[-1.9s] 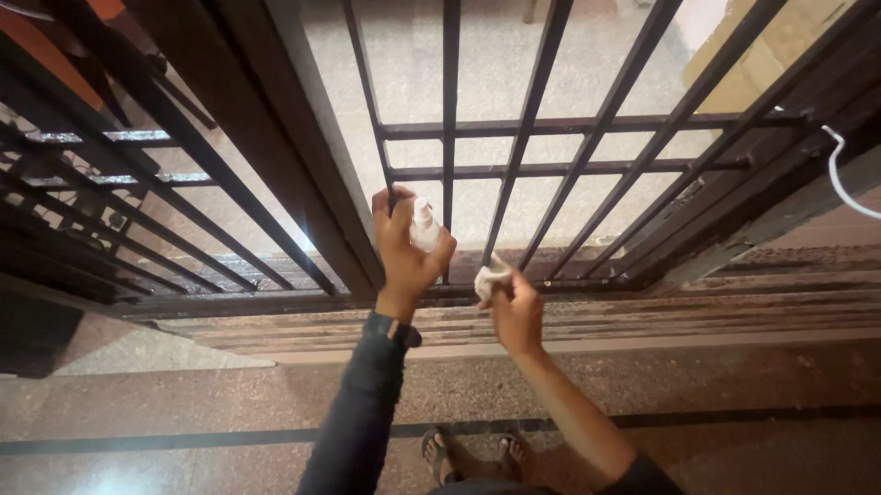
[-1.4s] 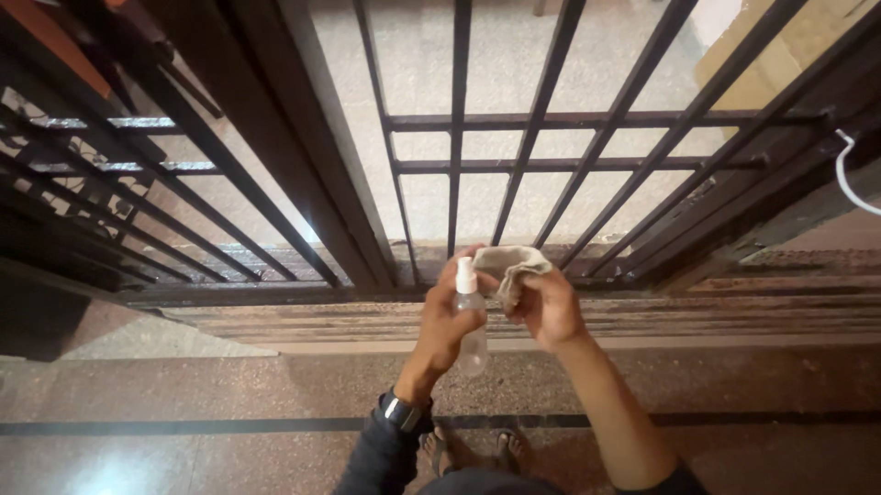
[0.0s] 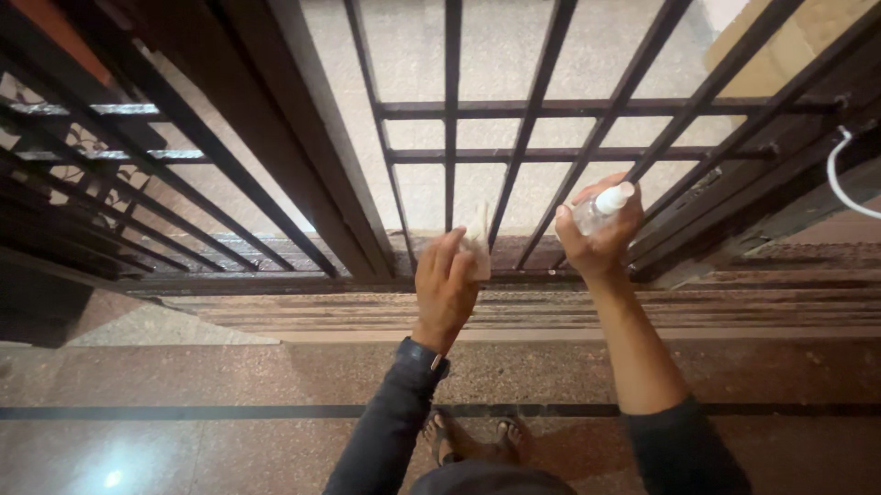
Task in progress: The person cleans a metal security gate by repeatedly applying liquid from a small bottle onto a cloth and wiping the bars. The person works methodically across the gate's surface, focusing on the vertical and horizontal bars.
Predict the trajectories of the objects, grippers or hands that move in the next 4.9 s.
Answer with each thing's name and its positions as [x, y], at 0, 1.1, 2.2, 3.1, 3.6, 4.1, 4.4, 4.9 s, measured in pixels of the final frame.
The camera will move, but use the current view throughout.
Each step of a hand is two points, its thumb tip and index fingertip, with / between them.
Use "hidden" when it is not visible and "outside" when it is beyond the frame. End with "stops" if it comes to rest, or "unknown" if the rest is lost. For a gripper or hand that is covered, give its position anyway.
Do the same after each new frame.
small beige cloth: [476, 247] [464, 264] [474, 300] [464, 276] [471, 276] [468, 276] [481, 281] [491, 200]
left hand: [471, 255]/[472, 247] [467, 291]/[466, 260] [460, 304]/[464, 302] [468, 284]/[471, 283] [474, 285]/[471, 288] [469, 287]/[466, 288] [482, 289]/[485, 285] [478, 216]/[489, 185]
right hand: [564, 206]/[596, 188] [559, 208]/[578, 203] stops

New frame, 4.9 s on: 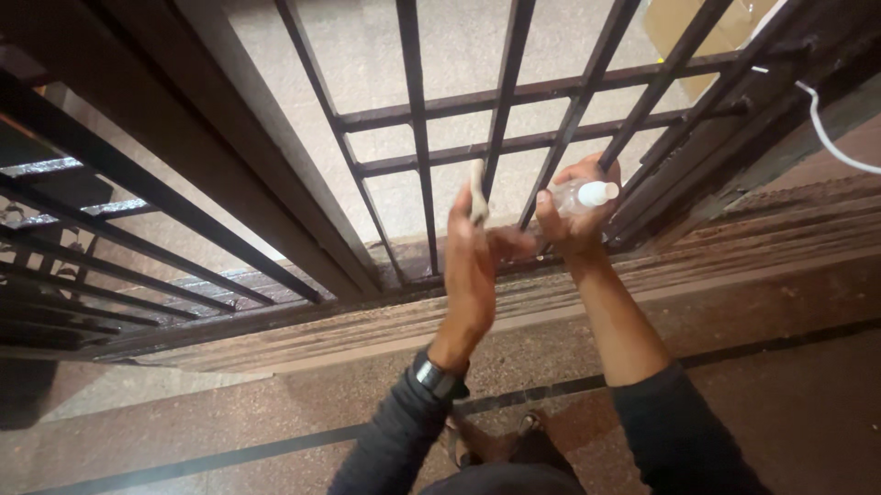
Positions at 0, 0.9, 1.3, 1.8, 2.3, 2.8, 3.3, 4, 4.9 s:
small beige cloth: [478, 199] [490, 179] [480, 229] [482, 261] [418, 257] [436, 193] [441, 243] [443, 238] [442, 217]
left hand: [468, 219]/[472, 184] [505, 176]/[480, 163] [490, 227]/[476, 221] [486, 261]/[474, 252] [433, 266]/[420, 260] [442, 191]/[431, 189] [444, 246]/[441, 237] [434, 240]/[438, 216] [441, 219]/[440, 200]

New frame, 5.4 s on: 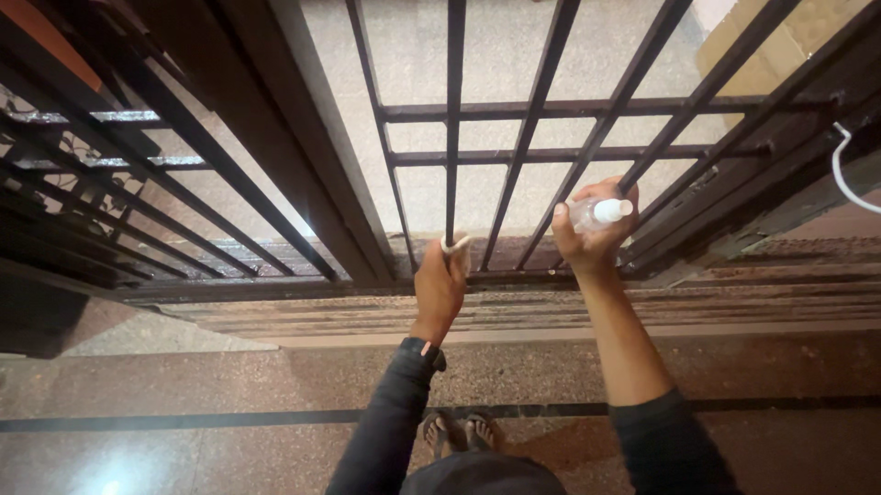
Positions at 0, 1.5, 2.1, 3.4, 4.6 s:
small beige cloth: [458, 249] [406, 191] [411, 232] [396, 139] [392, 99]
left hand: [459, 248]/[458, 236] [409, 185]/[395, 161] [417, 235]/[408, 216] [408, 133]/[402, 118] [401, 91]/[391, 68]

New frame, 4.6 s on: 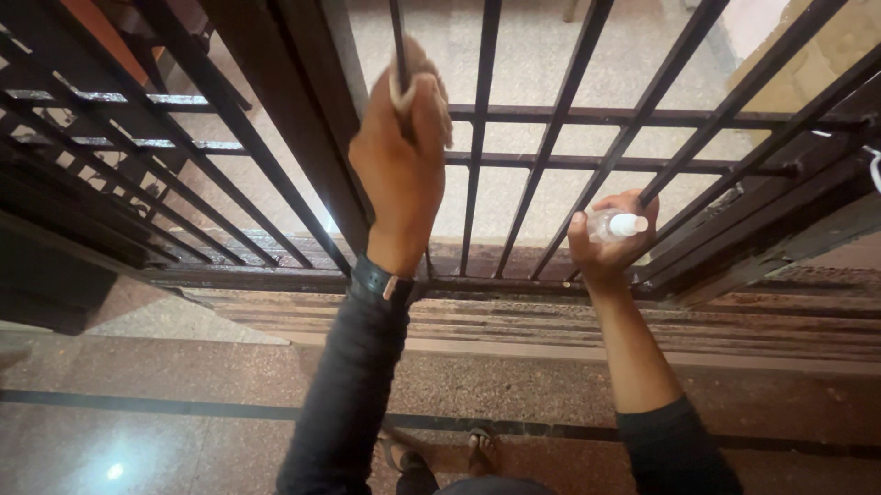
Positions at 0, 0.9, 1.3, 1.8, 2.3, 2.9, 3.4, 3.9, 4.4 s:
small beige cloth: [420, 94] [478, 157] [477, 161] [470, 209] [479, 199] [464, 269] [481, 195] [473, 241] [477, 270]
left hand: [429, 86]/[421, 63] [505, 152]/[475, 131] [492, 159]/[468, 141] [486, 200]/[475, 194] [488, 195]/[495, 199] [471, 270]/[466, 254] [488, 183]/[466, 176] [479, 238]/[472, 237] [488, 276]/[478, 258]

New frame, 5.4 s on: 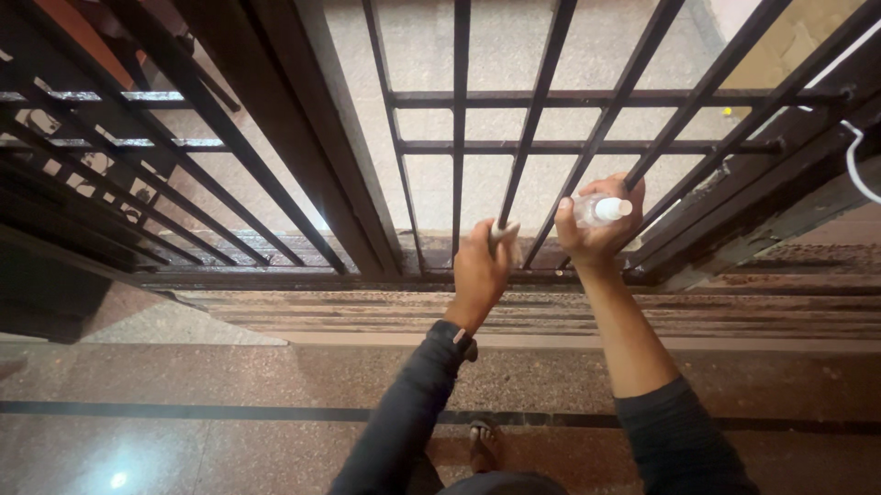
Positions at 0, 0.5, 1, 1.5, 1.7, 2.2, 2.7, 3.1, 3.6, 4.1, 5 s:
small clear spray bottle with white cap: [597, 210] [598, 213] [600, 208] [601, 211] [596, 211] [596, 210] [595, 213] [583, 227] [514, 244] [484, 233] [457, 209]
small beige cloth: [505, 237] [502, 246] [517, 192] [505, 241] [501, 250] [525, 186] [506, 226] [485, 264] [508, 295] [491, 285] [584, 202]
left hand: [504, 236]/[498, 220] [500, 245]/[497, 227] [522, 184]/[517, 172] [505, 236]/[499, 223] [503, 245]/[498, 232] [520, 186]/[506, 164] [506, 223]/[502, 206] [484, 264]/[484, 250] [488, 275]/[520, 257] [460, 275]/[489, 237] [461, 216]/[447, 189]
right hand: [564, 199]/[588, 196] [564, 200]/[587, 196] [564, 204]/[584, 195] [566, 207]/[586, 201] [565, 204]/[585, 198] [559, 199]/[584, 196] [561, 202]/[584, 199] [559, 217]/[601, 193] [538, 255]/[522, 251] [513, 284]/[507, 253] [566, 201]/[583, 197]

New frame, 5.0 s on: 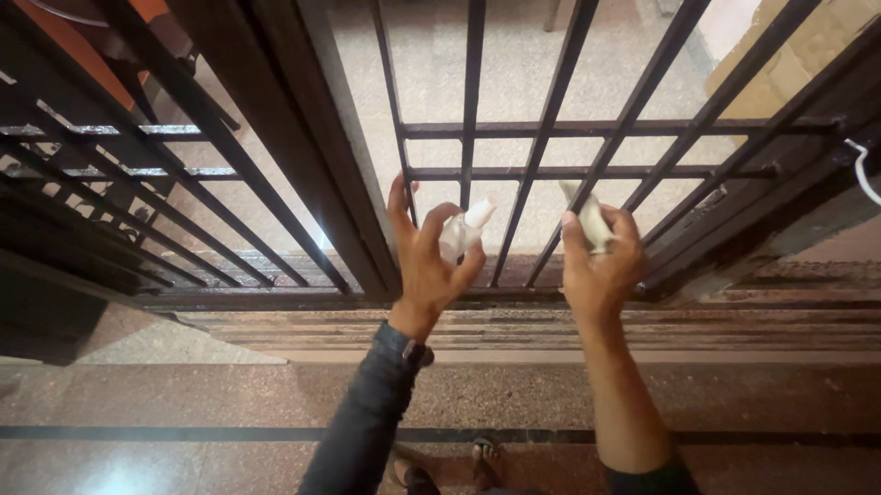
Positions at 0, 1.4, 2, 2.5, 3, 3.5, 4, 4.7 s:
small clear spray bottle with white cap: [465, 230] [445, 228] stops
small beige cloth: [589, 220] [543, 251] [559, 215] [545, 236] [543, 237] [562, 203] [548, 229] [557, 207]
left hand: [469, 237]/[455, 210] [470, 221]/[442, 207] stops
right hand: [571, 219]/[588, 216] [541, 245]/[544, 244] [568, 208]/[565, 208] [546, 228]/[547, 227] [547, 230]/[548, 228] [568, 195]/[563, 199] [550, 218]/[551, 224] [560, 197]/[558, 199]

